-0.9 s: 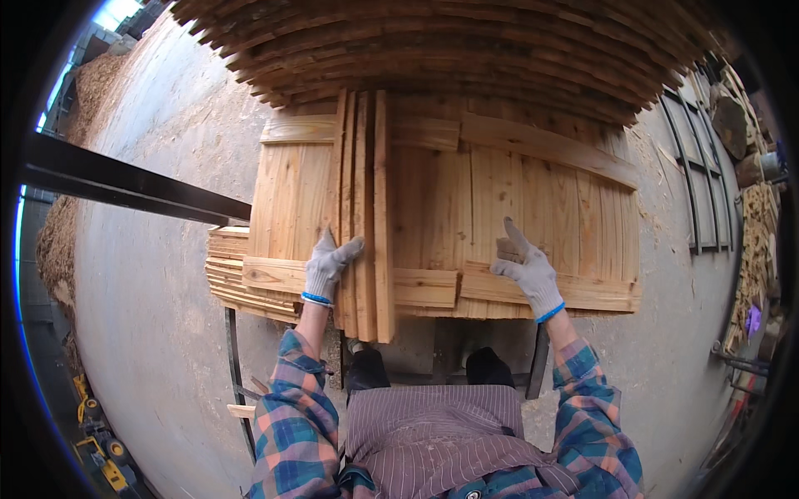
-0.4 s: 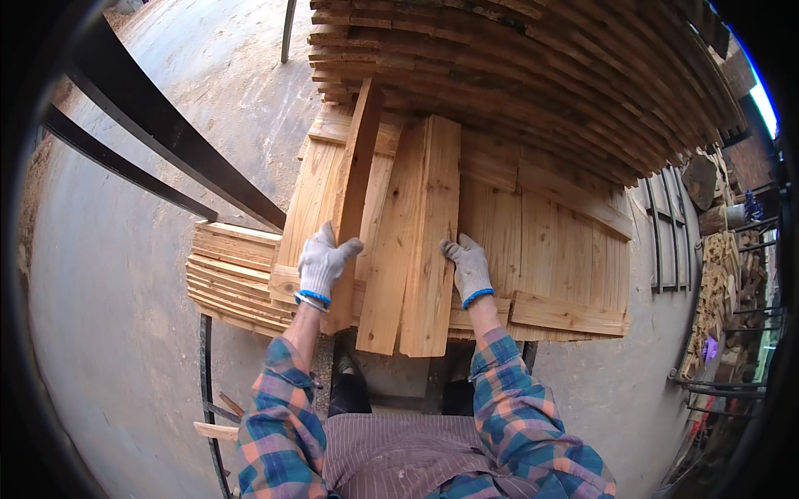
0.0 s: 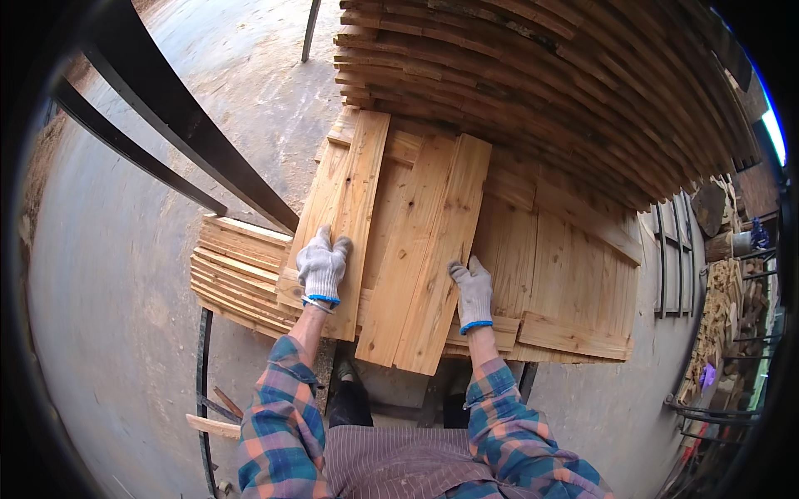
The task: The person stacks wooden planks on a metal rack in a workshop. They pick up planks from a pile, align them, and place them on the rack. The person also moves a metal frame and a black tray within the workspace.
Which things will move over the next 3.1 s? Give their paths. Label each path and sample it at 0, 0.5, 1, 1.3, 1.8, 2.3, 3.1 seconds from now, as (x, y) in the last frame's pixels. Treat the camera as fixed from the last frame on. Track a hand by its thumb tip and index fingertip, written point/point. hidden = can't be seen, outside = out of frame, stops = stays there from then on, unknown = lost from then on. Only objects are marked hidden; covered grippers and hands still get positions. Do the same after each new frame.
bunch of flat wooden planks: (397, 243) (370, 222) (388, 224) (368, 249) stops
thick bundle of wooden planks: (236, 284) (236, 284) (236, 284) (236, 284) (236, 284) (233, 312) (254, 355)
left hand: (346, 238)/(326, 230) (318, 212)/(314, 210) (321, 213)/(323, 224) (297, 208)/(293, 207) (258, 337)/(260, 348) (250, 335)/(257, 336) (291, 399)/(308, 396)
right hand: (457, 263)/(461, 255) (417, 233)/(415, 221) (439, 252)/(469, 216) (430, 267)/(442, 241) (310, 285)/(318, 289) (299, 326)/(308, 318) (279, 346)/(287, 353)

